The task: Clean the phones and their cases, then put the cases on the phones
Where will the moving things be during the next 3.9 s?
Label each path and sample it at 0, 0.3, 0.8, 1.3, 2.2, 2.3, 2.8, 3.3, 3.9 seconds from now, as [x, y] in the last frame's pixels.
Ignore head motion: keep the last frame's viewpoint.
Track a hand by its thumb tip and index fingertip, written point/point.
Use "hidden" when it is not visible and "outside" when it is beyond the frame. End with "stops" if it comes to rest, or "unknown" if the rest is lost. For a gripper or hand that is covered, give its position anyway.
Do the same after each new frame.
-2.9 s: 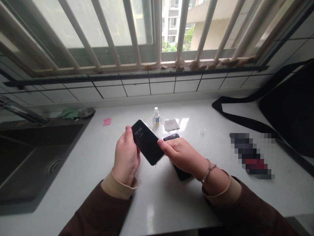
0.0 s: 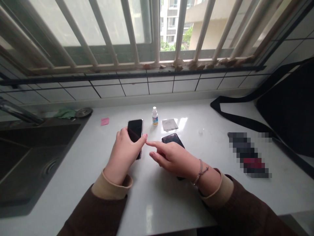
black-screen smartphone in a clear case: [134, 138] [130, 140] [126, 144] stops
left hand: [146, 134]/[135, 132] [141, 136]/[129, 134] [135, 138]/[120, 135] [135, 138]/[121, 138] [144, 137]/[137, 132] [149, 138]/[144, 133] [156, 145]/[157, 141] [155, 144]/[156, 147] [156, 145]/[156, 148]
right hand: [151, 155]/[145, 144] [151, 156]/[146, 148] [152, 158]/[147, 152] [152, 157]/[148, 153] [158, 145]/[156, 145] [159, 143]/[158, 144] [160, 145]/[160, 147] [161, 141]/[161, 143] [164, 145]/[166, 136]

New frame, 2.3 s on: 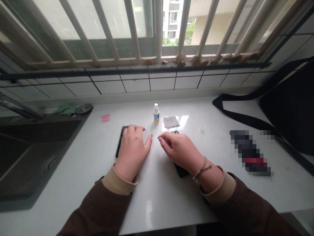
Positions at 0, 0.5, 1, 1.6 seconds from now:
left hand: [150, 136]/[144, 130] [157, 142]/[158, 139] [156, 142]/[157, 145] [157, 143]/[157, 146]
right hand: [160, 140]/[159, 142] [161, 142]/[161, 145] [162, 138]/[162, 140] [165, 143]/[167, 133]

